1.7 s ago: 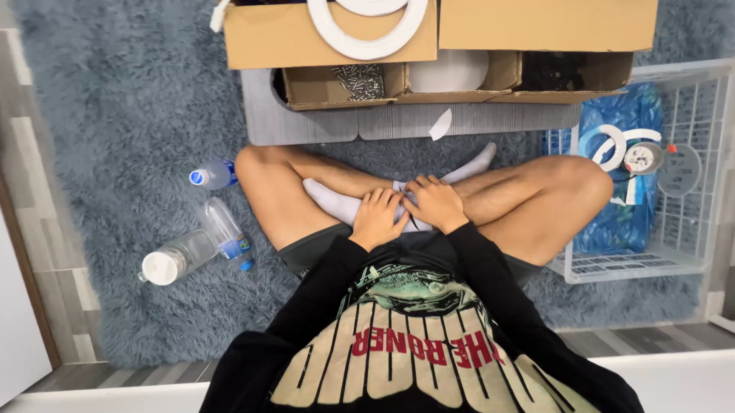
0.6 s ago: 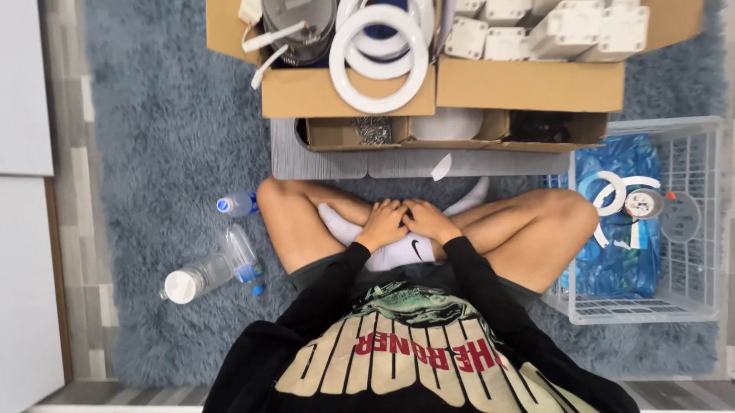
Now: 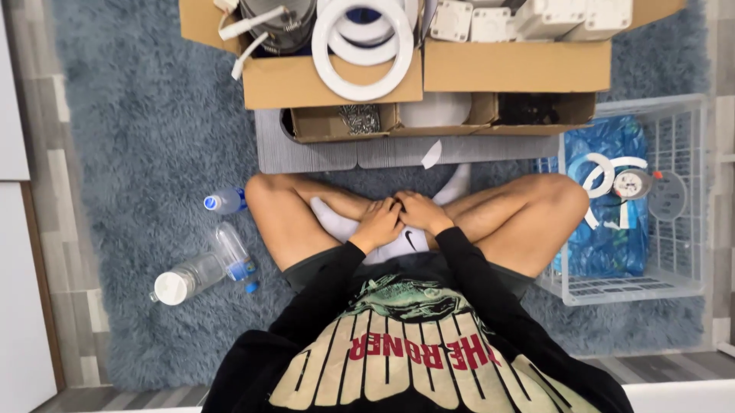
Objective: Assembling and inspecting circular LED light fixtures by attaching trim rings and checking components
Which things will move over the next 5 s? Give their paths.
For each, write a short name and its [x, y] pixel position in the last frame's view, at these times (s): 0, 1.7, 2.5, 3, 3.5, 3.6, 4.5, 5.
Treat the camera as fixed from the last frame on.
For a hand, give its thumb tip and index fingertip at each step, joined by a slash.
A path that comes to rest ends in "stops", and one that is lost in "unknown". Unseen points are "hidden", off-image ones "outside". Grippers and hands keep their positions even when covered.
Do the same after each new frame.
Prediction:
white plastic trim ring: [363, 45] [362, 86] [387, 119] [407, 112] stops
frosted diffuser disc: [434, 110] [430, 117] [507, 123] [499, 96] [455, 107] [438, 108] [411, 111] [410, 110]
left hand: [402, 223]/[399, 208] [396, 105]/[324, 50] [416, 153]/[355, 139] [429, 149]/[371, 143] [443, 154]/[384, 137] [442, 155]/[383, 135] [430, 152]/[375, 120] [430, 151]/[375, 118]
right hand: [396, 212]/[395, 197] [425, 104]/[443, 98] [533, 130]/[546, 131] [527, 104]/[535, 102] [480, 111]/[487, 104] [465, 110]/[473, 103] [432, 100]/[441, 88] [427, 102]/[433, 95]

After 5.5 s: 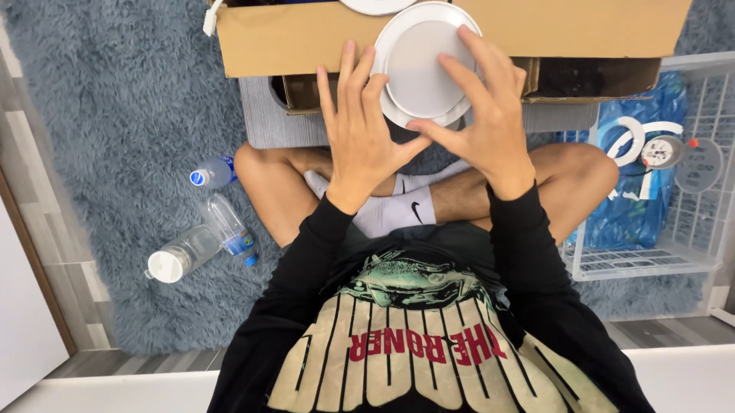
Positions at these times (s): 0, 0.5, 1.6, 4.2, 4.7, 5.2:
grey LED housing with wire: hidden hidden hidden [47, 155] [366, 326] [465, 169]
left hand: [438, 118]/[387, 80] [446, 122]/[387, 77] [448, 123]/[386, 74] [157, 168]/[62, 271] [385, 383]/[334, 241] [424, 203]/[415, 124]
right hand: [411, 118]/[442, 60] [429, 92]/[452, 57] [429, 75]/[451, 52] [470, 118]/[489, 88] [452, 336]/[513, 310] [518, 198]/[545, 170]

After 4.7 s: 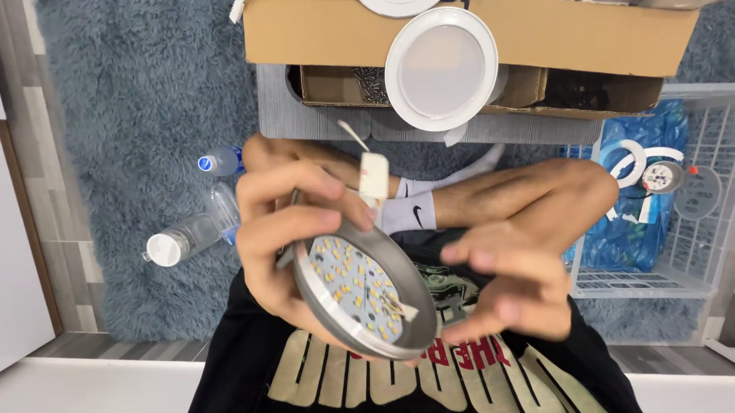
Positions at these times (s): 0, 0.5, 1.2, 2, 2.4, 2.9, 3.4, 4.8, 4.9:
white plastic trim ring: [441, 70] [441, 70] [441, 70] [441, 70] [441, 70] [443, 81] [476, 118] [486, 193] [490, 200]
grey LED housing with wire: [363, 287] [465, 166] [452, 81] [443, 77] [443, 78] [444, 82] [450, 127] [454, 187] [460, 193]
left hand: [377, 339]/[339, 209] [425, 194]/[421, 119] [432, 96]/[428, 40] [425, 88]/[419, 43] [427, 85]/[418, 44] [445, 121]/[467, 55] [463, 176]/[468, 90] [460, 238]/[470, 167] [465, 242]/[475, 173]
right hand: [442, 330]/[502, 301] [514, 202]/[540, 173] [483, 92]/[495, 63] [472, 89]/[479, 63] [470, 89]/[478, 64] [469, 87]/[478, 63] [525, 159]/[526, 84] [488, 238]/[502, 125] [495, 242]/[511, 132]

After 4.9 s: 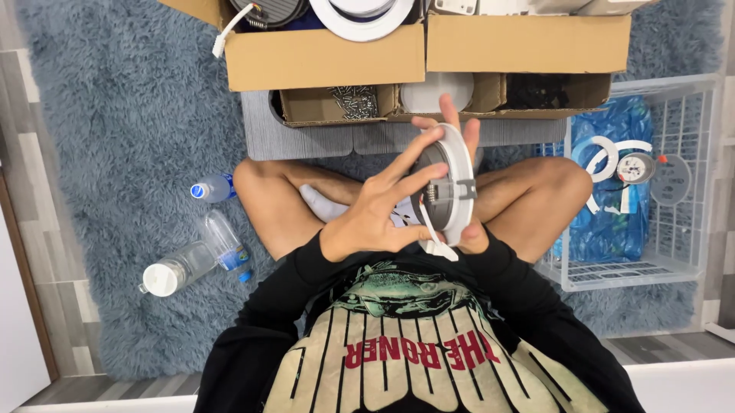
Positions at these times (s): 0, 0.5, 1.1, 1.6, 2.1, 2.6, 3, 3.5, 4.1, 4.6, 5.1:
white plastic trim ring: [456, 184] [454, 192] [444, 201] [463, 200] [552, 182] [598, 155] [626, 140] [630, 135] [632, 126] stops
frosted diffuser disc: hidden hidden hidden hidden [550, 184] [588, 161] [610, 147] [630, 135] [632, 126] stops
grey LED housing with wire: [434, 186] [434, 196] [427, 207] [446, 208] hidden hidden hidden hidden hidden hidden hidden
white plastic trim ring: [362, 6] [362, 6] [362, 6] [362, 6] [362, 6] [362, 6] [362, 6] [362, 6] hidden hidden [378, 14]
left hand: [446, 234]/[446, 166] [454, 251]/[448, 167] [446, 261]/[430, 176] [467, 241]/[450, 187] [450, 231]/[464, 194] [411, 224]/[411, 199] [406, 223]/[403, 202] [411, 226]/[406, 205] unknown
right hand: [471, 227]/[473, 124] [487, 233]/[466, 120] [490, 214]/[440, 130] [501, 200]/[429, 202] [575, 213]/[578, 216] outside/[728, 168] [643, 140]/[632, 143] [633, 143]/[641, 151] [559, 144]/[560, 142] [538, 148]/[543, 157] [518, 152]/[522, 150]

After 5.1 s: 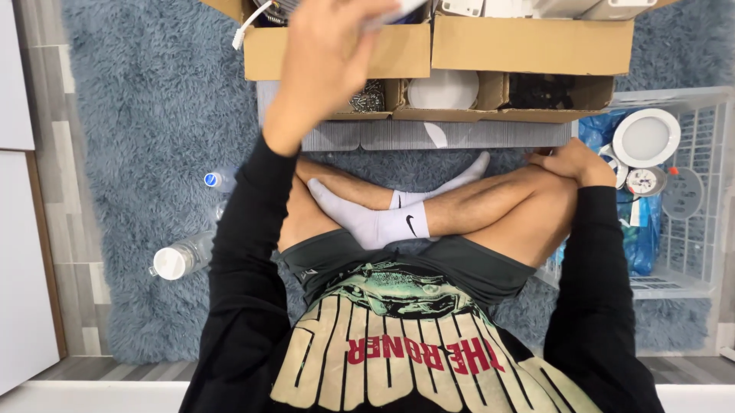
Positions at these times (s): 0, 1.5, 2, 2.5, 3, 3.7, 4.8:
white plastic trim ring: [390, 9] [390, 52] stops
frosted diffuser disc: [442, 89] [442, 89] [442, 89] [442, 89] [442, 89] [441, 98] [417, 171]
left hand: [372, 37]/[392, 22] [421, 174]/[427, 169] [417, 202]/[416, 186] [415, 203]/[411, 187] [416, 204]/[410, 189] [415, 203]/[409, 190] [426, 213]/[432, 149]
right hand: [527, 156]/[532, 155] [521, 160]/[549, 172] [516, 173]/[517, 167] [483, 107]/[467, 103] [483, 98]/[475, 95] [474, 95]/[463, 93] [431, 207]/[428, 174]

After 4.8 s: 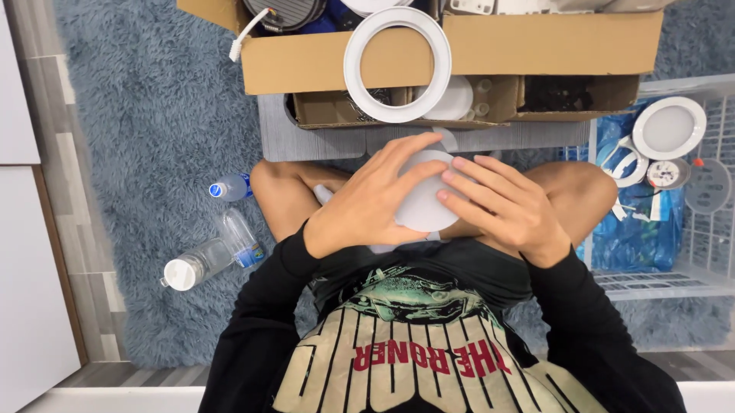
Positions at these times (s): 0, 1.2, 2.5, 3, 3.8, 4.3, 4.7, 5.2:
frosted diffuser disc: [431, 192] [403, 59] [385, 72] stops
grey LED housing with wire: [283, 7] hidden hidden hidden [403, 128] [430, 100] [417, 75] [411, 48]
left hand: [440, 232]/[446, 167] [430, 98]/[402, 43] unknown
right hand: [446, 227]/[442, 192] [460, 187]/[467, 166] [422, 213]/[423, 194] [425, 204]/[425, 183] [432, 183]/[460, 142] [478, 125]/[489, 103] [465, 74]/[483, 51] [443, 50]/[444, 22]

